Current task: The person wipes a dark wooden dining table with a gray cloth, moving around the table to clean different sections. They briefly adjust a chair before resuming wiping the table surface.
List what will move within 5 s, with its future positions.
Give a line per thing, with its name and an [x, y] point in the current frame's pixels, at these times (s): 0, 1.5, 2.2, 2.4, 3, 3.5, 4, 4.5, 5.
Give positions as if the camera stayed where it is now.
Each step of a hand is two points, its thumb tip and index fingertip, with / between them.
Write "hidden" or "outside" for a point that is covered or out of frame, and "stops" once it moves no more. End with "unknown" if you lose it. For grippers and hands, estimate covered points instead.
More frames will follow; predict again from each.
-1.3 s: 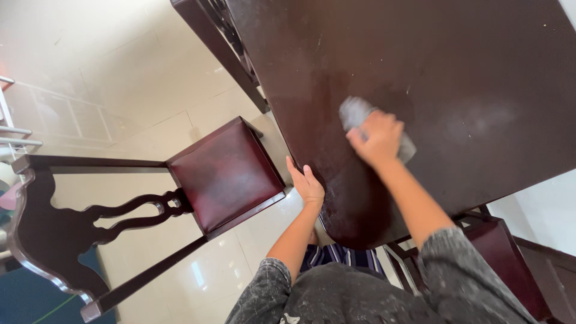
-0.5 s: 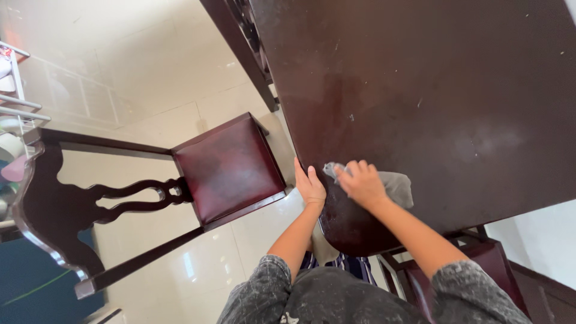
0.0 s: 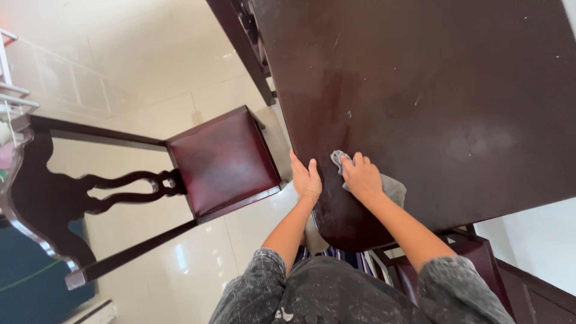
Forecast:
gray cloth: [369, 180] [332, 194] [354, 230] [466, 193] [511, 187] [471, 193] [502, 167] outside [524, 141]
left hand: [313, 160]/[290, 149] [277, 164]/[295, 153] [292, 194]/[298, 183] [303, 201]/[297, 187] [372, 189]/[353, 163] [445, 154]/[434, 126] [451, 152]/[441, 125] [453, 151]/[443, 122] [466, 138]/[454, 112]
right hand: [342, 157]/[343, 151] [322, 199]/[313, 184] [350, 235]/[340, 225] [449, 196]/[459, 181] [489, 193]/[501, 178] [466, 205]/[471, 189] [487, 166]/[488, 156] [571, 113]/outside [499, 143]/[503, 126]

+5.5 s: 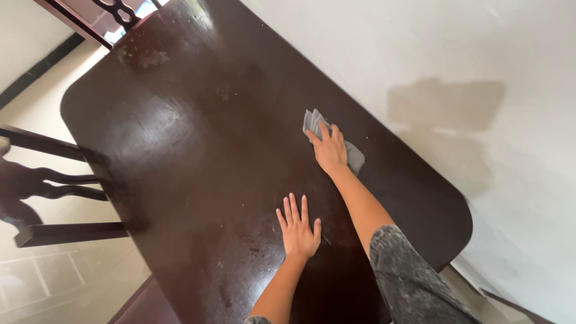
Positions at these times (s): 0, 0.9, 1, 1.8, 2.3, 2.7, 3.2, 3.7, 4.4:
gray cloth: [331, 141] [447, 222] [441, 221] [449, 227] [437, 241] [296, 245] [273, 287] stops
left hand: [318, 219]/[302, 196] [318, 219]/[302, 195] [318, 219]/[302, 195] [260, 244]/[245, 223] [209, 282]/[182, 272] [200, 285]/[172, 282] [170, 291]/[164, 278] [114, 300]/[121, 284] outside
right hand: [316, 143]/[309, 131] [450, 205]/[461, 199] [445, 204]/[459, 197] [438, 212]/[473, 226] [427, 237]/[464, 236] [297, 268]/[285, 246] [185, 315]/[175, 290] [177, 312]/[171, 282] outside

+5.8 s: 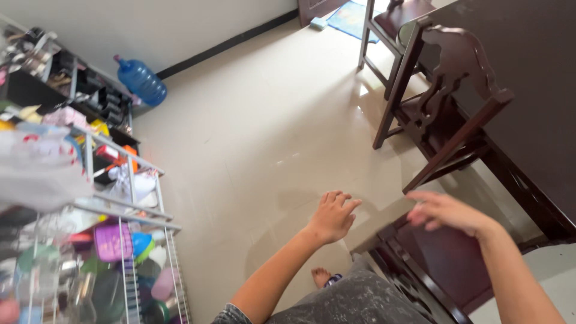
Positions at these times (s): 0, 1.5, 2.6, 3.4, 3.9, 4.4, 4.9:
dark wooden chair with maroon seat: [436, 112] [436, 108] [382, 143] stops
dark wooden dining table: [522, 90] [522, 90] [522, 90] [522, 90] [522, 90] [522, 90] [529, 80]
left hand: [352, 216]/[359, 200] [428, 17]/[431, 14] [346, 60]/[348, 63] [355, 39]/[356, 44] [385, 7]/[386, 17] [433, 11]/[440, 2] [436, 19]/[428, 17]
right hand: [418, 208]/[408, 197] [518, 100]/[499, 95] [420, 156]/[411, 149] [401, 47]/[406, 57] [421, 59]/[421, 71] [446, 63]/[438, 73] [445, 67]/[436, 75]

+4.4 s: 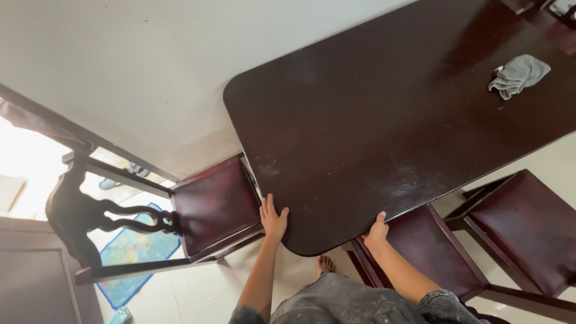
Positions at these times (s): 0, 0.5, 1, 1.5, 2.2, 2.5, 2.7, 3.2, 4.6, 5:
dark wooden dining table: [396, 117] [390, 131] [386, 151] [386, 155] [360, 124] stops
left hand: [286, 209]/[268, 197] [286, 202]/[266, 206] [284, 220]/[264, 224] [276, 222]/[256, 223] [343, 237]/[343, 228] [443, 322]/[438, 315] outside outside outside outside
right hand: [384, 210]/[375, 213] [386, 209]/[376, 216] [387, 228]/[378, 233] [377, 236]/[367, 239] [452, 305]/[452, 292] outside outside outside outside outside

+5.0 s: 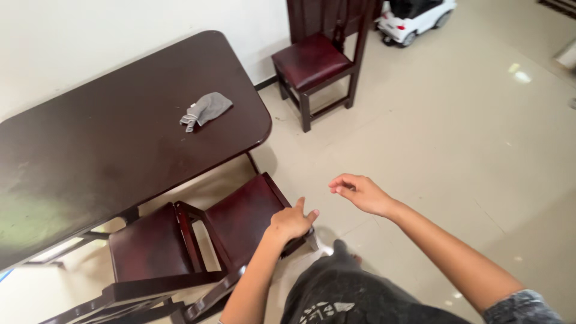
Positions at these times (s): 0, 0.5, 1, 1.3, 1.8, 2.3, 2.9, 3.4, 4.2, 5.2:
gray cloth: [206, 111] [206, 111] [206, 111] [206, 111] [202, 110] [208, 75] [218, 75] [215, 70] [224, 57] [197, 44]
left hand: [316, 211]/[300, 197] [340, 141]/[321, 136] [314, 116]/[298, 118] [261, 125]/[249, 129] [216, 130]/[204, 136] [211, 115]/[198, 126] [188, 88]/[174, 94] stops
right hand: [338, 189]/[332, 188] [368, 118]/[361, 122] [336, 78]/[329, 84] [281, 78]/[276, 83] [212, 95]/[203, 95] [199, 63]/[198, 66] [216, 60]/[214, 59] [210, 51]/[207, 52] [214, 46]/[208, 42] [181, 37]/[176, 29]

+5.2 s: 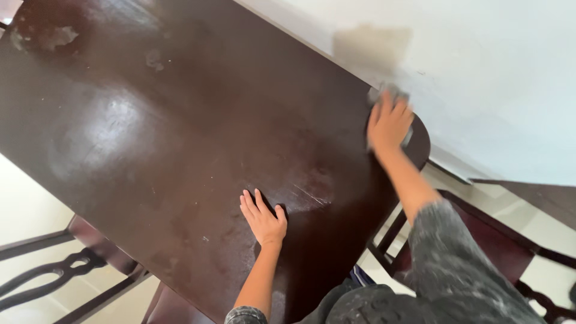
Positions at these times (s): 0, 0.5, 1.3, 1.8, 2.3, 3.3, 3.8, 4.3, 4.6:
gray cloth: [390, 112] [348, 101] [298, 71] [368, 104] [336, 85] [385, 123] [405, 133] [415, 130] [404, 101]
left hand: [277, 206]/[255, 190] [275, 207]/[253, 192] [273, 207]/[251, 192] [274, 207]/[252, 192] [276, 205]/[253, 191] [276, 206]/[253, 191] [278, 206]/[254, 191] [278, 190]/[256, 180] [301, 130]/[278, 117]
right hand: [372, 113]/[382, 96] [339, 111]/[346, 103] [294, 73]/[296, 56] [372, 80]/[380, 82] [341, 61]/[349, 65] [389, 94]/[399, 93] [413, 118]/[427, 111] [414, 115]/[427, 104] [391, 101]/[395, 82]

